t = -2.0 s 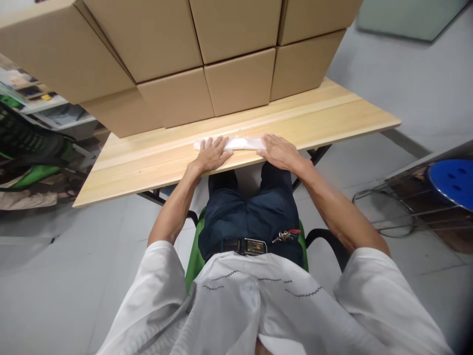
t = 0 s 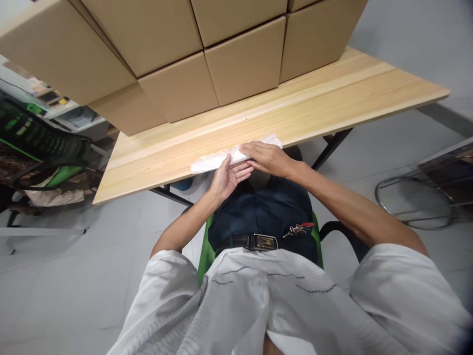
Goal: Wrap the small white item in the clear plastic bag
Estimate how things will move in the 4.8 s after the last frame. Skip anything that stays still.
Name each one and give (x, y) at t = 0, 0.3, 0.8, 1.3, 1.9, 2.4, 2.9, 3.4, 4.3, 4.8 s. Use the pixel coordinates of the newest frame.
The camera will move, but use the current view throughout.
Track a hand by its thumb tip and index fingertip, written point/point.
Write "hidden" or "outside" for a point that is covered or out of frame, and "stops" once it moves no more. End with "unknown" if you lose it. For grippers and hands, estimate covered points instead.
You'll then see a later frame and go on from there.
folded translucent white plastic bag: (236, 156) (236, 154) (233, 153) (244, 134) (252, 139) (248, 150) (249, 146) (250, 145) (231, 132) (234, 132)
left hand: (229, 153)/(246, 158) (226, 157)/(237, 159) (227, 140)/(229, 157) (235, 137)/(239, 139) (253, 145)/(245, 132) (255, 153)/(248, 143) (252, 150)/(252, 144) (247, 151)/(245, 145) (227, 118)/(237, 120) (227, 116)/(232, 116)
right hand: (248, 160)/(236, 152) (254, 155)/(237, 150) (248, 155)/(234, 153) (236, 155)/(231, 154) (252, 156)/(248, 135) (253, 159)/(240, 139) (259, 155)/(246, 139) (257, 145)/(247, 141) (252, 130)/(246, 133) (241, 123)/(242, 136)

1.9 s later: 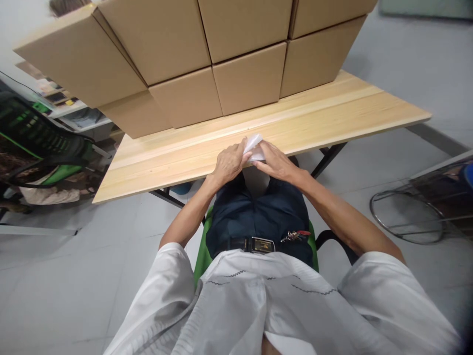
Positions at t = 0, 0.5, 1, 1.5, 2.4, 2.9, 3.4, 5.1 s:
folded translucent white plastic bag: (253, 148) (249, 157) (249, 154) (251, 153) (234, 140) (237, 140) (239, 151) (250, 160)
left hand: (254, 153)/(247, 141) (255, 161)/(249, 151) (253, 158)/(252, 152) (248, 158)/(246, 153) (230, 127)/(240, 129) (231, 125)/(235, 125) (230, 138)/(241, 133) (253, 154)/(249, 132)
right hand: (253, 163)/(249, 144) (253, 166)/(242, 147) (259, 163)/(247, 148) (257, 153)/(248, 149) (254, 139)/(248, 142) (244, 132)/(244, 144) (247, 135)/(252, 149) (240, 146)/(245, 151)

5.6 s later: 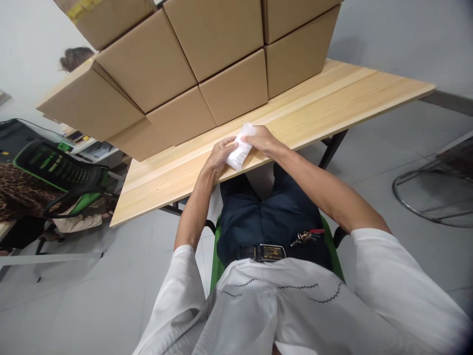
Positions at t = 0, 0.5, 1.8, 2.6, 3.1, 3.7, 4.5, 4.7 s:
left hand: (244, 142)/(240, 138) (234, 140)/(232, 130) (242, 151)/(248, 146) (241, 154)/(247, 150) (241, 157)/(247, 148) (248, 144)/(244, 141) (244, 149)/(241, 144) (243, 152)/(239, 142)
right hand: (238, 140)/(243, 137) (245, 139)/(244, 135) (241, 146)/(236, 141) (237, 147)/(229, 144) (242, 149)/(236, 143) (244, 149)/(239, 140) stops

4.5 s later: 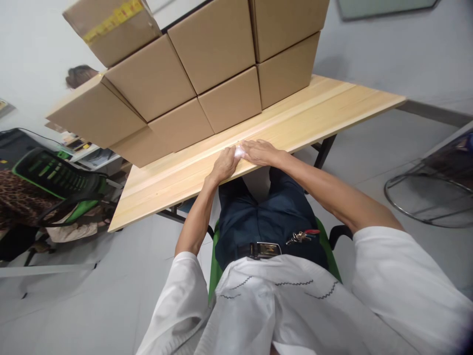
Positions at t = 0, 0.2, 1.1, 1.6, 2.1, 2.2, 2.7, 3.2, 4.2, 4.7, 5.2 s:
folded translucent white plastic bag: (240, 151) (240, 150) (241, 152) (241, 152) (245, 146) (245, 147) (221, 144) (217, 149) hidden hidden (221, 151)
left hand: (240, 155)/(238, 150) (239, 158)/(236, 148) (222, 157)/(218, 148) (205, 137)/(200, 121) (245, 152)/(247, 146) (243, 153)/(246, 146) (221, 150)/(223, 148) (207, 135)/(207, 134) unknown
right hand: (240, 154)/(238, 146) (241, 155)/(238, 146) (250, 137)/(246, 134) (263, 123)/(255, 129) (264, 121)/(255, 132) (262, 121)/(255, 133) (260, 126)/(256, 141) (256, 126)/(255, 141) (253, 128)/(255, 144) (251, 128)/(253, 143) (254, 131)/(256, 145)

